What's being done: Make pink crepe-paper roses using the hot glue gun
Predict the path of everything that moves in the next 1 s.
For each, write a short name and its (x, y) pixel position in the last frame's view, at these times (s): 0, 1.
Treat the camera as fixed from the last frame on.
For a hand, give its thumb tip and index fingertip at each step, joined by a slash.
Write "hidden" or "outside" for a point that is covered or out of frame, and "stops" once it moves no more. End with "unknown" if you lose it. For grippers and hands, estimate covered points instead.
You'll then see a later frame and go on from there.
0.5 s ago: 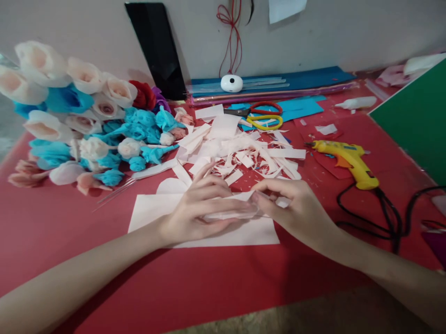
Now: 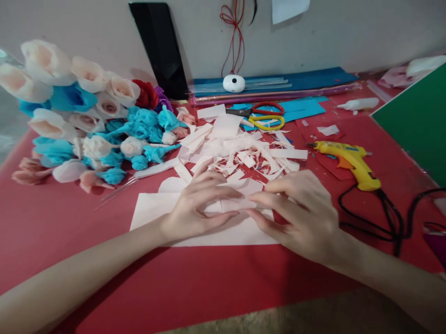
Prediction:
right hand: (255, 204)/(254, 200) (252, 233)/(264, 233)

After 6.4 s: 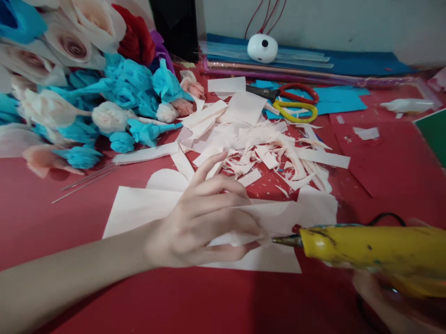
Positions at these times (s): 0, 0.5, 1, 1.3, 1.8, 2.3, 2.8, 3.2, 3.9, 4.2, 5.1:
pale pink crepe-paper rose: (240, 234) (246, 230) (251, 223) (249, 224) (246, 221) (244, 222) (249, 224) (256, 225) (266, 229) (266, 233) (288, 228)
left hand: (256, 237)/(257, 231) (255, 232)/(252, 230) (258, 230)/(254, 226) (257, 231)/(256, 226) (260, 230)/(257, 227) (257, 233)/(255, 230) (258, 236)/(272, 235) (262, 240)/(270, 241) (259, 248)/(277, 241) (255, 243)/(291, 221) (318, 289)/(298, 307)

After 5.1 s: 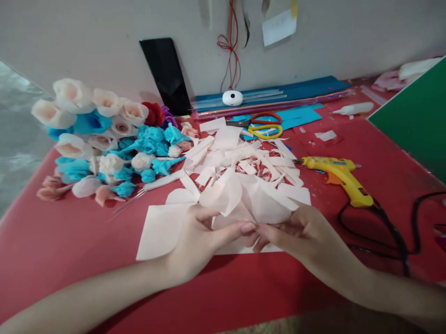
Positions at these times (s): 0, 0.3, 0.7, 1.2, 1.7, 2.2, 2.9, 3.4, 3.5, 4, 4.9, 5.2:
pale pink crepe-paper rose: (240, 199) (242, 201) (242, 200) (243, 203) (244, 203) (247, 203) (234, 199) (229, 210) (228, 209) (227, 211) (230, 204) (233, 205)
left hand: (255, 225)/(251, 240) (254, 227)/(250, 244) (251, 222)/(255, 228) (254, 226)/(259, 231) (254, 232)/(259, 245) (256, 232)/(255, 255) (251, 223)/(253, 233) (252, 230)/(256, 235) (252, 230)/(256, 238) (250, 229)/(254, 243) (261, 229)/(253, 245) (258, 227)/(247, 232)
right hand: (255, 227)/(252, 223) (257, 232)/(255, 223) (254, 236)/(250, 230) (257, 235)/(257, 243) (257, 236)/(259, 252) (257, 237)/(255, 254) (258, 235)/(251, 241) (259, 236)/(252, 238) (259, 234)/(254, 239) (261, 234)/(261, 248) (254, 233)/(254, 264) (254, 233)/(252, 270)

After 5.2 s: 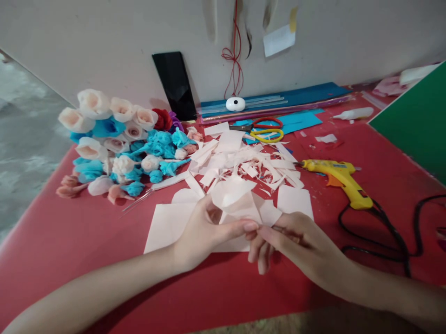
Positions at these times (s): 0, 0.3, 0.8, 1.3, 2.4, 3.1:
pale pink crepe-paper rose: (236, 202) (239, 202) (235, 213) (235, 214) (231, 226) (240, 229)
left hand: (259, 221)/(248, 227) (257, 222)/(250, 219) (262, 231)/(252, 219) (262, 237)/(243, 200) (252, 252)/(255, 195) (237, 215)/(250, 180)
right hand: (255, 227)/(252, 262) (255, 228)/(252, 253) (255, 232)/(251, 244) (257, 232)/(256, 253) (270, 215)/(258, 251) (276, 230)/(258, 217)

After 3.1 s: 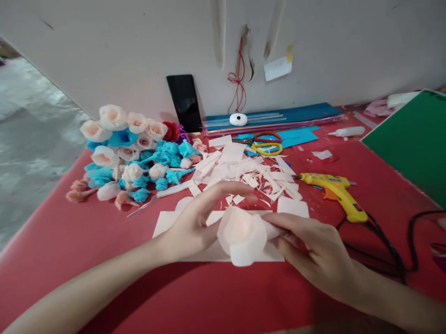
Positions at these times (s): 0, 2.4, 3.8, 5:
pale pink crepe-paper rose: (242, 236) (240, 230) (249, 225) hidden
left hand: (240, 223)/(253, 192) (223, 231)/(222, 250) (233, 238)/(234, 245) (225, 216)/(228, 240)
right hand: (276, 239)/(259, 225) (256, 248)/(263, 264) (261, 237)/(257, 260) unknown

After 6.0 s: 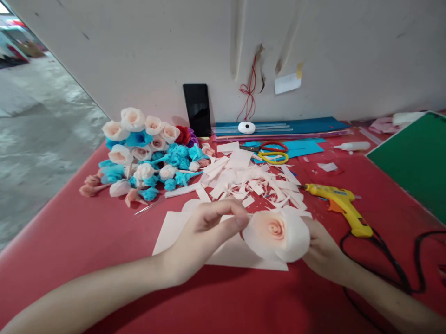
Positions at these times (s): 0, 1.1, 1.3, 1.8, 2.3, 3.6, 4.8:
pale pink crepe-paper rose: (277, 234) (269, 230) (265, 232) (263, 256) (263, 274) (267, 255) (261, 227)
left hand: (243, 216)/(243, 236) (243, 218)/(250, 217) (242, 216)/(251, 219) (248, 227)/(254, 233) (255, 247)/(261, 248) (254, 228)/(265, 216) (234, 234)/(243, 244)
right hand: (277, 235)/(268, 239) (278, 232)/(262, 233) (278, 232)/(265, 228) (286, 247)/(267, 239) (287, 258)/(271, 257) (279, 255)/(274, 260) (272, 248)/(265, 273)

